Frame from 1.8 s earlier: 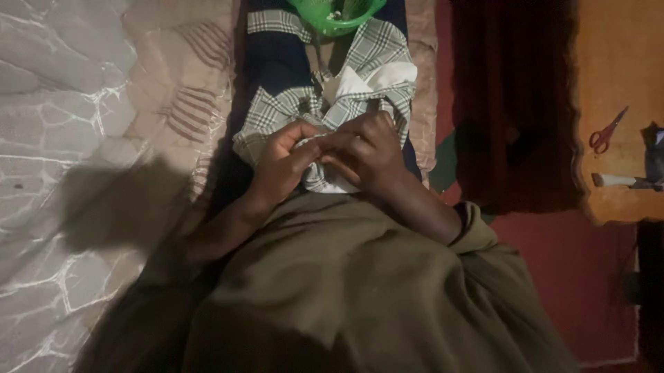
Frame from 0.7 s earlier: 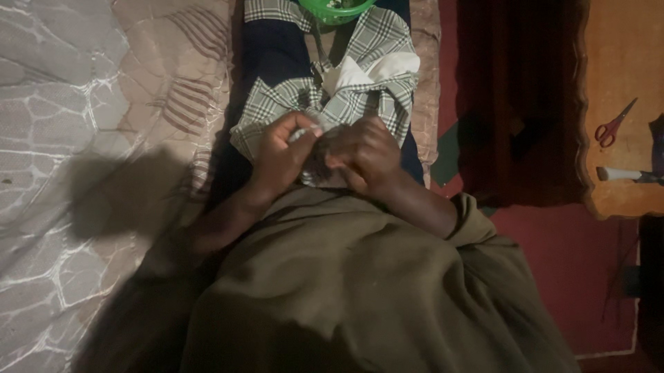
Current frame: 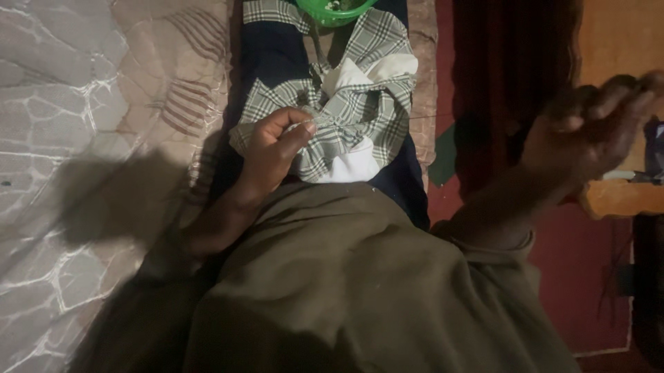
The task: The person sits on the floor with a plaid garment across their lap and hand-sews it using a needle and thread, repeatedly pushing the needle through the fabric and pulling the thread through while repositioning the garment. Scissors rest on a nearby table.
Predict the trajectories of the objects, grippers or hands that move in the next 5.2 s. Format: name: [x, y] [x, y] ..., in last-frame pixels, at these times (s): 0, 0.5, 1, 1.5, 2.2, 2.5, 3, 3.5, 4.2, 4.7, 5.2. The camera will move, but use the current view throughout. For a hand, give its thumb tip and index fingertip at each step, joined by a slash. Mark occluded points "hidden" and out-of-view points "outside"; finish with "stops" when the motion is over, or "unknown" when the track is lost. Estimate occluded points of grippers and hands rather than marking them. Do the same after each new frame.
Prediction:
sewing needle with thread: hidden hidden hidden [558, 145] [341, 157] [340, 152] [337, 144] [334, 136] [328, 141] [322, 148] hidden
left hand: [311, 127]/[313, 131] [315, 130]/[317, 132] [316, 134]/[318, 135] [310, 128]/[314, 129] [309, 132]/[312, 134] [315, 135]/[314, 137] [308, 134]/[310, 134] [308, 135]/[310, 134] [313, 135]/[309, 133] [313, 144]/[313, 143] [317, 144]/[316, 141]
right hand: [639, 117]/[648, 85] [367, 143]/[374, 122] [381, 138]/[382, 135] [528, 143]/[515, 125] [325, 149]/[331, 131] [350, 137]/[349, 136] [363, 136]/[355, 129] [355, 146]/[346, 135] [343, 152]/[335, 143] [333, 152]/[324, 155] [334, 147]/[326, 151]

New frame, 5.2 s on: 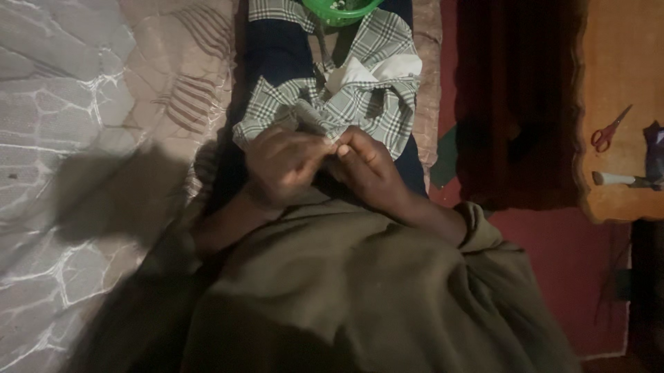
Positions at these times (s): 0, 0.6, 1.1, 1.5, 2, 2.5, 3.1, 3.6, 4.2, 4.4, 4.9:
left hand: [324, 145]/[323, 143] [319, 140]/[318, 133] [324, 153]/[327, 151] [321, 142]/[321, 144] [328, 157]/[333, 154] [333, 160]/[337, 157] [330, 155]/[335, 151] [329, 147]/[324, 146] [325, 154]/[326, 156] [324, 161]/[326, 161] [319, 156]/[324, 157]
right hand: [340, 148]/[332, 153] [332, 165]/[327, 167] [334, 161]/[335, 166] [342, 163]/[351, 149] [344, 148]/[341, 148] [358, 114]/[358, 121] [344, 135]/[346, 144] [445, 73]/[429, 79] [455, 68]/[436, 67] [347, 152]/[335, 141] [439, 80]/[432, 84]

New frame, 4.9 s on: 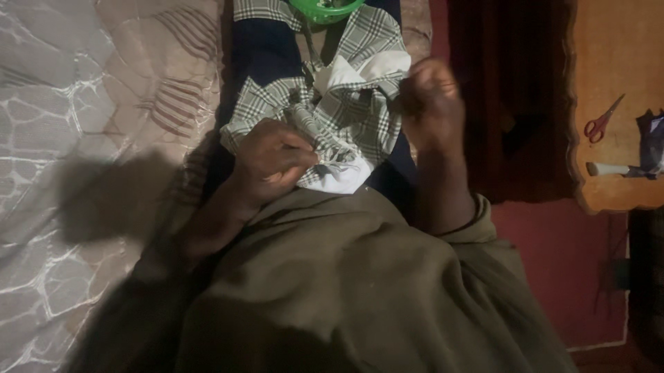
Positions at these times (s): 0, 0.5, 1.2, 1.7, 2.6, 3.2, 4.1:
left hand: [307, 157]/[311, 159] [311, 155]/[313, 156] [308, 146]/[306, 140] [307, 143]/[304, 138] [305, 160]/[307, 155] [314, 164]/[310, 163] [315, 158]/[309, 158]
right hand: [425, 76]/[418, 80] [376, 113]/[381, 76] [386, 91]/[385, 93] [439, 69]/[440, 75] [342, 157]/[342, 138] [361, 135]/[350, 130] [351, 134]/[342, 135]

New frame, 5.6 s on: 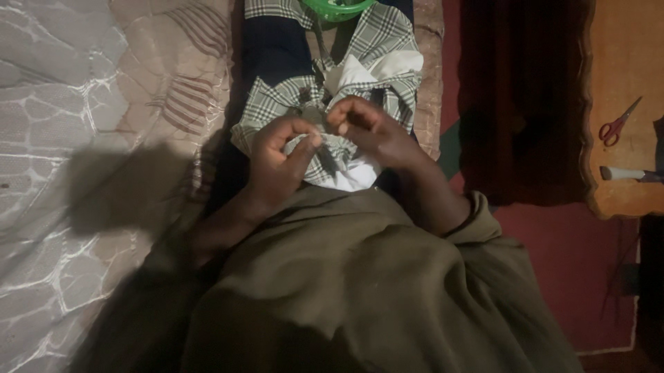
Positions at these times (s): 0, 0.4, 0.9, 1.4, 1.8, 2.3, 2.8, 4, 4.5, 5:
sewing needle with thread: hidden hidden hidden hidden hidden [510, 73] hidden [596, 114] hidden hidden
left hand: [316, 138]/[314, 137] [319, 132]/[319, 133] [319, 127]/[320, 130] [318, 123]/[321, 127] [316, 118]/[323, 125] [308, 116]/[308, 121] [311, 119]/[312, 123] [310, 120]/[309, 122] [302, 115]/[304, 116] [308, 123]/[308, 124]
right hand: [340, 131]/[334, 127] [343, 121]/[334, 115] [330, 144]/[331, 139] [327, 133]/[332, 128] [317, 141]/[325, 140] [453, 98]/[452, 91] [348, 133]/[354, 116] [569, 107]/[554, 107] outside [331, 141]/[335, 118]

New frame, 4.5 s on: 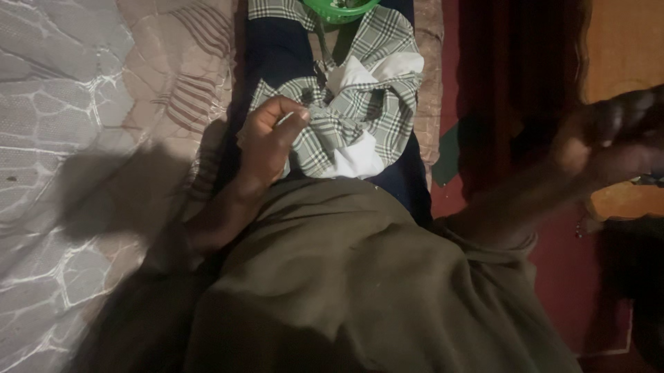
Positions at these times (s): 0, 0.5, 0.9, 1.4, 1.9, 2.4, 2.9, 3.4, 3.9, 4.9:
left hand: [304, 115]/[305, 116] [309, 122]/[309, 124] [313, 125]/[312, 129] [326, 139]/[325, 135] [268, 114]/[256, 97] [228, 172]/[218, 162] [334, 141]/[325, 99] [336, 122]/[338, 124] [332, 124]/[332, 124] [327, 121]/[325, 118]
right hand: outside/[662, 127] [332, 140]/[337, 118] [362, 125]/[360, 124] [347, 143]/[344, 131] [397, 106]/[398, 104] [406, 95]/[408, 96] [401, 101]/[397, 106] [392, 95]/[387, 83] [561, 93]/[546, 88] [378, 139]/[363, 125]

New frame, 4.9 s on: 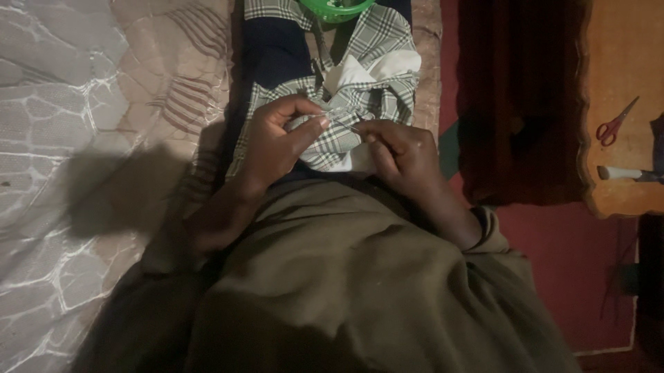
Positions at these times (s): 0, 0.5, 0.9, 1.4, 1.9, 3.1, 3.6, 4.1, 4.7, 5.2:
sewing needle with thread: hidden [347, 127] [344, 132] [336, 125] [350, 140] [365, 103] hidden hidden hidden [613, 41]
left hand: [324, 121]/[322, 119] [329, 126]/[326, 121] [332, 134]/[331, 130] [325, 125]/[323, 119] [333, 141]/[335, 134] [332, 140]/[334, 136] [317, 125]/[322, 121] [324, 144]/[335, 143] [324, 154]/[334, 151] [325, 135]/[327, 129]
right hand: [376, 139]/[361, 125] [361, 135]/[353, 125] [355, 135]/[345, 129] [341, 147]/[348, 154] [370, 113]/[368, 107] [352, 119]/[354, 129] [502, 50]/[482, 61] [417, 92]/[405, 83] [379, 120]/[378, 120] [578, 28]/[561, 24]

